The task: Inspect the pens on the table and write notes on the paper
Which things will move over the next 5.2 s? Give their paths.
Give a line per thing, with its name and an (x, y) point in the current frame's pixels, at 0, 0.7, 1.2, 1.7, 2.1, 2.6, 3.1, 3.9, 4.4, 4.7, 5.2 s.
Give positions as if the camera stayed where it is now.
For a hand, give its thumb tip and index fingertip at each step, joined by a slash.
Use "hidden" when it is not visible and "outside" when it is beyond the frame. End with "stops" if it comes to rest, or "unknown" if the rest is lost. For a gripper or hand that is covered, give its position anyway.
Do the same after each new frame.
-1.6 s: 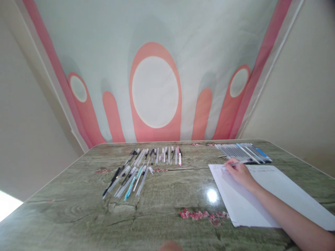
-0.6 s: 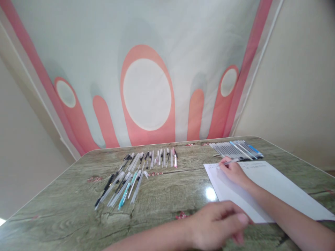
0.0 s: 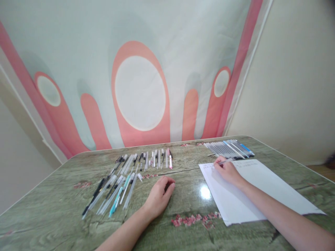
clear pen with black end: (225, 161) (226, 161) (226, 161) (227, 160) (223, 161) (186, 169) (182, 171) stops
left hand: (173, 184)/(175, 185) (173, 186)/(175, 185) (173, 187)/(175, 186) (173, 187)/(175, 186) (172, 189)/(175, 187) (168, 188)/(171, 186) (150, 177)/(154, 174) (155, 177)/(158, 174) (162, 178)/(159, 173) (160, 176)/(158, 172) (157, 173)/(157, 172)
right hand: (216, 164)/(216, 166) (217, 164)/(217, 166) (217, 164)/(217, 165) (218, 165)/(217, 166) (217, 161)/(218, 162) (180, 168)/(176, 166) (179, 171)/(177, 172) (179, 170)/(177, 171) (181, 167)/(179, 168) (181, 168)/(179, 168) (183, 166)/(178, 168)

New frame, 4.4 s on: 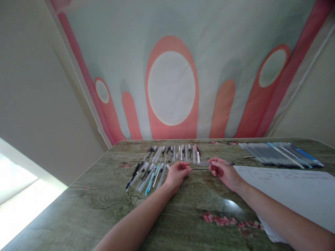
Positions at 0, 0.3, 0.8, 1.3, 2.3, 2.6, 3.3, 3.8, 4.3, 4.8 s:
clear pen with black end: (215, 164) (214, 164) (212, 165) (210, 165) (208, 165) (208, 166) (207, 167) (206, 167) (211, 164) (212, 163)
translucent pen cap: (168, 167) (168, 167) (168, 167) (168, 167) (168, 167) (168, 167) (168, 167) (168, 167) (171, 167) (175, 167)
left hand: (192, 170)/(188, 165) (190, 168)/(187, 164) (187, 165)/(186, 163) (188, 164)/(187, 164) (189, 165)/(187, 164) (189, 166)/(186, 165) (188, 165)/(184, 164) (188, 166)/(184, 164) (168, 161)/(172, 158) (172, 169)/(177, 167)
right hand: (213, 163)/(210, 163) (213, 164)/(210, 164) (215, 162)/(209, 163) (215, 161)/(206, 164) (212, 163)/(203, 163) (212, 163)/(203, 163) (211, 164)/(202, 164) (210, 166)/(201, 164) (215, 162)/(208, 162) (214, 161)/(208, 161)

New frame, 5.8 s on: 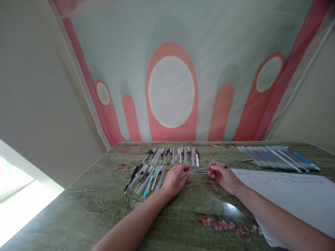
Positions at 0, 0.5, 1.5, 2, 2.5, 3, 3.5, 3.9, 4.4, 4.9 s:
clear pen with black end: (208, 169) (205, 169) (202, 175) (202, 175) (202, 174) (200, 173) (200, 173) (201, 174) (200, 173) (197, 169)
translucent pen cap: (184, 175) (184, 175) (190, 175) (189, 174) (189, 172) (188, 171) (188, 172) (188, 172) (187, 172) (183, 168)
left hand: (189, 175)/(190, 169) (189, 176)/(194, 173) (196, 176)/(197, 178) (196, 176)/(195, 178) (194, 173)/(195, 175) (183, 164)/(194, 172) (183, 163)/(197, 172) (184, 164)/(194, 172) (184, 165)/(192, 171) (180, 163)/(190, 168)
right hand: (211, 168)/(210, 168) (210, 168)/(207, 169) (203, 179)/(199, 177) (203, 179)/(199, 177) (203, 178)/(199, 177) (203, 176)/(200, 175) (204, 177)/(200, 175) (204, 178)/(199, 175) (204, 178)/(199, 175) (205, 175)/(201, 173)

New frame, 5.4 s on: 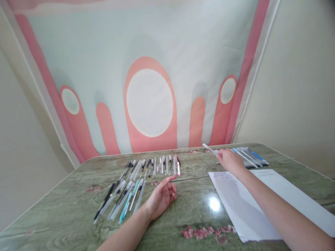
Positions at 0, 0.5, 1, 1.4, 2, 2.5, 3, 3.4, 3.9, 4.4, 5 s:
clear pen with black end: (213, 151) (218, 156) (217, 159) stops
translucent pen cap: (205, 146) (213, 152) (212, 153) hidden hidden hidden hidden hidden hidden hidden hidden
clear pen barrel: (140, 196) (140, 196) (140, 196) (140, 196) (140, 196) (137, 214) (147, 187) (164, 188) (167, 180) (150, 178) (151, 178)
thin black ink refill: hidden hidden hidden hidden hidden hidden hidden (166, 195) (177, 191) (174, 186) (173, 185)
left hand: (169, 180)/(176, 178) (171, 181)/(177, 179) (172, 183)/(179, 183) (173, 184)/(176, 197) (141, 194)/(138, 192) (144, 196)/(145, 192) (141, 200)/(144, 186) (164, 197)/(166, 189) (171, 184)/(174, 187) (147, 174)/(153, 174) (150, 176)/(154, 176)
right hand: (218, 156)/(219, 156) (222, 161)/(224, 162) (223, 162)/(225, 163) (201, 164)/(201, 164) (176, 195)/(173, 195) (176, 195)/(172, 195) (176, 195)/(173, 195) (174, 190)/(173, 194) (177, 184)/(177, 190) (176, 188)/(175, 190) (176, 189)/(173, 190)

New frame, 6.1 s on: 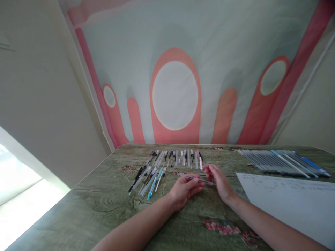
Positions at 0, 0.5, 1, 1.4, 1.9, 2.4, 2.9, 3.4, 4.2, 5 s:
clear pen barrel: (196, 178) (187, 169) (187, 168) (187, 169) (165, 153) (158, 151) (165, 155) (175, 163) (182, 167) (185, 168)
left hand: (197, 180)/(198, 177) (185, 170)/(185, 167) (185, 170)/(186, 167) (185, 171)/(186, 168) (164, 152)/(167, 155) (157, 149)/(160, 152) (164, 154)/(167, 157) (174, 161)/(176, 164) (181, 167)/(183, 168) (184, 168)/(185, 168)
right hand: (212, 167)/(205, 168) (212, 168)/(206, 165) (204, 177)/(199, 168) (202, 177)/(198, 173) (176, 183)/(169, 180) (170, 182)/(164, 179) (174, 183)/(173, 183) (186, 183)/(181, 182) (197, 186)/(196, 187) (204, 173)/(198, 168)

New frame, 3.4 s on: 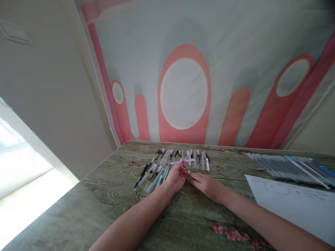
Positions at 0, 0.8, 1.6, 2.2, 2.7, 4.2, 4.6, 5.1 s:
clear pen barrel: (182, 162) (190, 167) (192, 167) (192, 168) (192, 167) (192, 168) (192, 168) (195, 169)
left hand: (181, 160)/(183, 163) (188, 166)/(190, 167) (191, 167)/(193, 167) (191, 167)/(193, 168) (191, 167)/(193, 167) (192, 168)/(193, 168) stops
right hand: (194, 182)/(188, 181) (204, 187)/(203, 188) (213, 174)/(207, 169) (211, 176)/(208, 169) (211, 175)/(207, 168) (211, 174)/(208, 172) (212, 174)/(208, 172) (213, 172)/(210, 178)

